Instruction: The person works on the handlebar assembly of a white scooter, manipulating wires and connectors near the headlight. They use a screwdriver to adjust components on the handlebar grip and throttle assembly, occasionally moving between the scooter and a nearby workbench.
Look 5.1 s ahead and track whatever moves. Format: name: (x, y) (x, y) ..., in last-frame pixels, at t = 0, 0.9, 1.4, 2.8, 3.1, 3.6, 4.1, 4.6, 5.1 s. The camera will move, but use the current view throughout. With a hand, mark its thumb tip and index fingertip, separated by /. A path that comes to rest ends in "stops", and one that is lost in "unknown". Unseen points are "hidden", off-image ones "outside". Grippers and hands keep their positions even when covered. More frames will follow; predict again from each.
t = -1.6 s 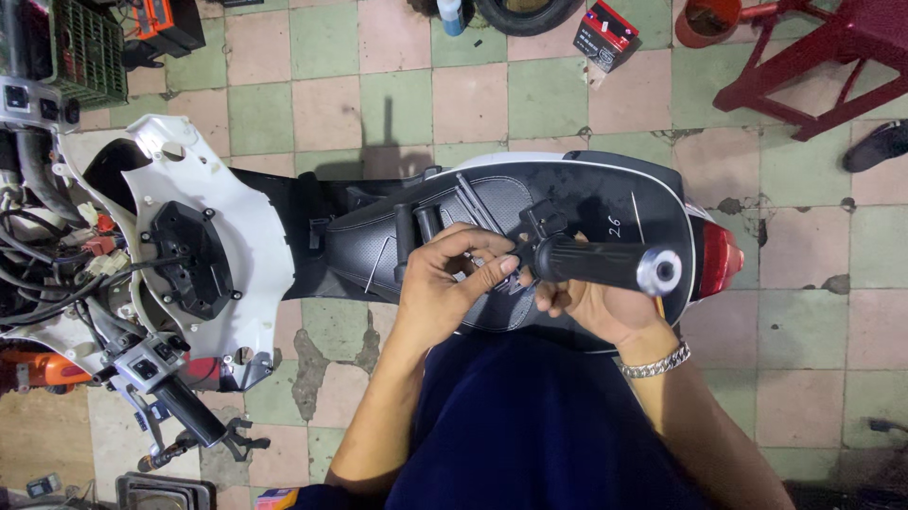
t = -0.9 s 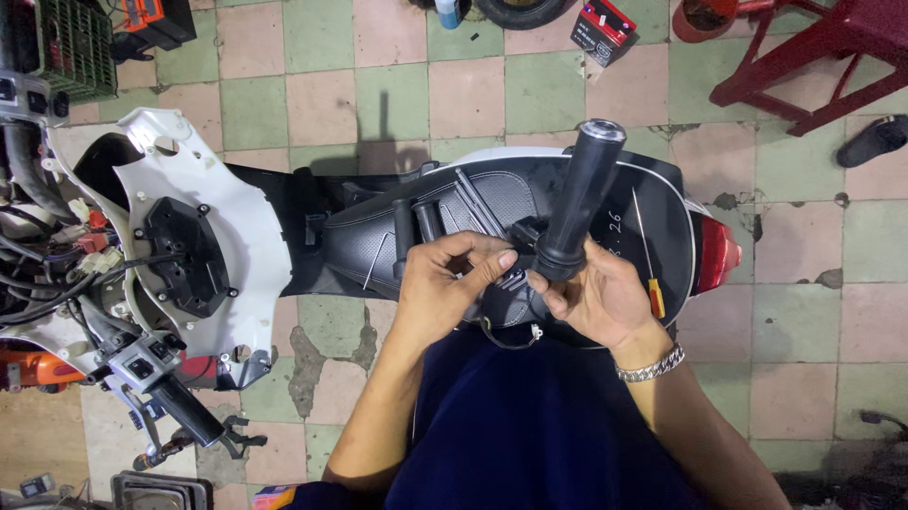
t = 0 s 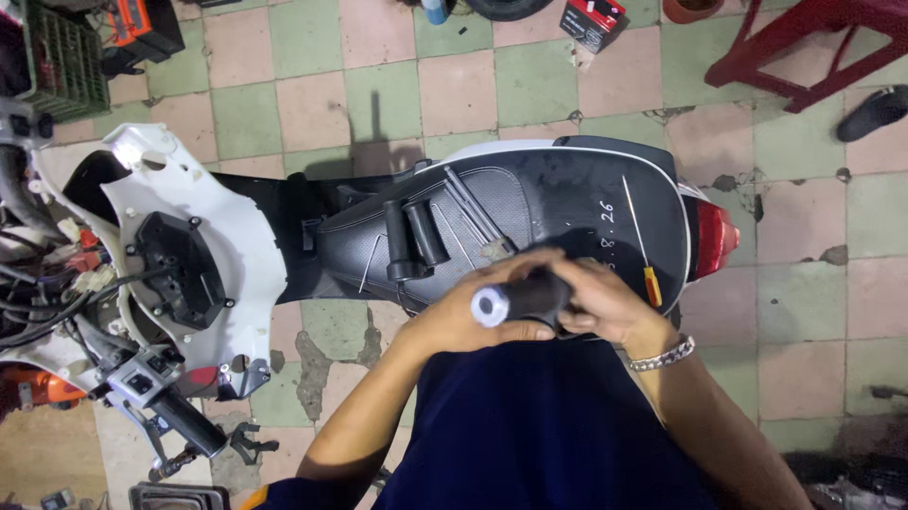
black throttle grip with silver end cap and cable: (522, 300) outside outside (359, 342) (361, 324) (371, 330) (391, 339) (414, 345) (389, 327)
long silver hex key: (454, 234) (454, 234) (454, 234) hidden (512, 344) (521, 350) (505, 334) (504, 311) (537, 264)
left hand: (549, 333)/(549, 255) outside/(339, 494) outside/(313, 504) (432, 308)/(408, 265) (428, 277)/(405, 244) (434, 275)/(405, 245) (446, 280)/(413, 252) (449, 278)/(406, 256) (447, 288)/(423, 245)
right hand: (551, 262)/(537, 291) outside/(378, 484) (473, 260)/(479, 249) (660, 183)/(658, 169) (475, 319)/(469, 298) (475, 311)/(488, 298) (479, 301)/(498, 297) (477, 289)/(489, 292) (508, 256)/(509, 272)

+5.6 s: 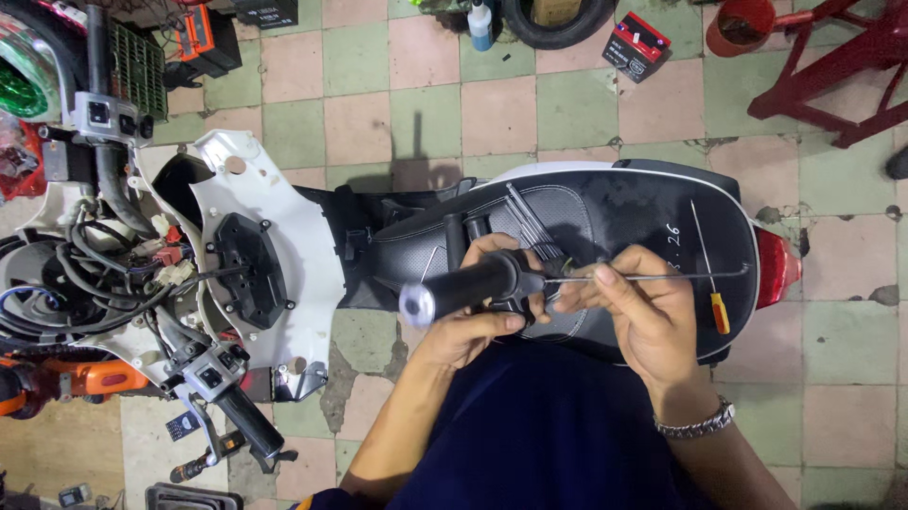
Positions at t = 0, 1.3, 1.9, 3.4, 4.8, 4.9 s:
black throttle grip with silver end cap and cable: (468, 288) (510, 249) (518, 247) (529, 290) (533, 294) (548, 295)
long silver hex key: (650, 278) (624, 254) hidden hidden (654, 278) (653, 277)
left hand: (523, 327)/(515, 246) (524, 344)/(519, 245) (527, 346)/(531, 260) (551, 367)/(553, 260) (558, 358)/(550, 256) (558, 356)/(552, 254)
right hand: (606, 270)/(596, 283) (573, 280)/(597, 306) (568, 297)/(564, 291) (639, 271)/(631, 270) (630, 273)/(621, 272) (628, 275)/(620, 273)

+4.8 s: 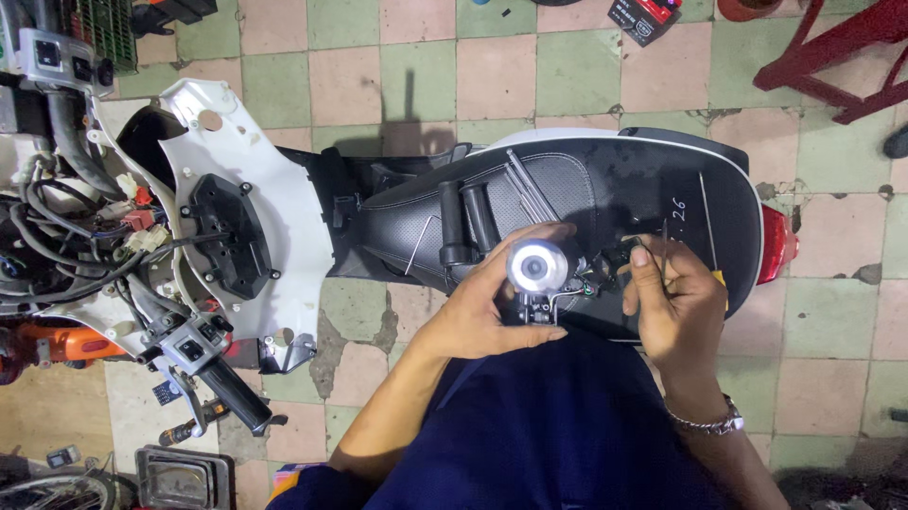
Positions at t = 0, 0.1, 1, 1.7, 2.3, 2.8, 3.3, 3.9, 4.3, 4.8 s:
black throttle grip with silver end cap and cable: (536, 271) (553, 272) (606, 249) (529, 275) (619, 254) (626, 261) (577, 271) (530, 267) (530, 263) (473, 232)
long silver hex key: (664, 255) (662, 255) hidden hidden hidden hidden hidden hidden hidden (705, 189)
black twist tie: (624, 252) (621, 252) hidden (621, 256) hidden hidden (641, 254) (638, 257) (634, 258) (676, 229)
left hand: (561, 338)/(557, 230) (561, 336)/(559, 228) (569, 329)/(541, 227) (573, 333)/(547, 230) (569, 330)/(563, 233) (567, 335)/(551, 231) (566, 335)/(557, 235) (568, 341)/(573, 250) (570, 343)/(572, 242) (515, 311)/(515, 229)
right hand: (638, 250)/(628, 248) (636, 252)/(626, 249) (626, 253)/(612, 260) (637, 250)/(622, 252) (617, 256)/(610, 289) (626, 262)/(613, 274) (657, 252)/(639, 252) (655, 258)/(638, 260) (651, 255)/(631, 261) (689, 203)/(688, 210)

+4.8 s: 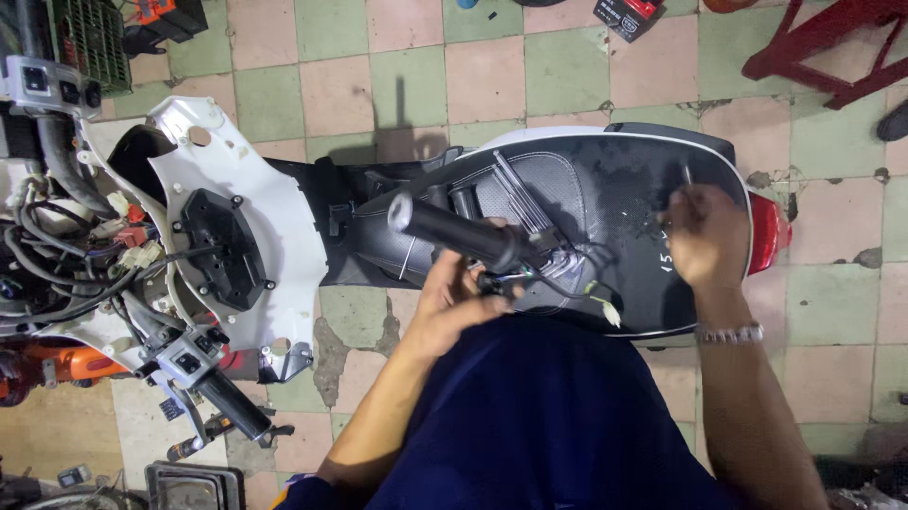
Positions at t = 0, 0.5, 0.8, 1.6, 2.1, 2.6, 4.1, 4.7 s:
black throttle grip with silver end cap and cable: (457, 234) (438, 246) (440, 247) (494, 193) (490, 193) (492, 191) (497, 172) (495, 177)
long silver hex key: (688, 181) (655, 203) hidden hidden hidden hidden (597, 331) (604, 274)
black twist tie: (661, 222) (632, 227) stops
left hand: (501, 310)/(497, 229) (482, 311)/(488, 243) (479, 288)/(486, 257) (542, 347)/(550, 346) (544, 317)/(540, 327) (540, 337)/(545, 298) (536, 263)/(543, 272) (518, 289)/(518, 292)
right hand: (673, 196)/(673, 203) (643, 214)/(653, 209) (595, 339)/(583, 324) (555, 289)/(537, 287) (555, 332)/(551, 332) (562, 334)/(541, 317) (583, 303)/(566, 314) (586, 279)/(585, 273)

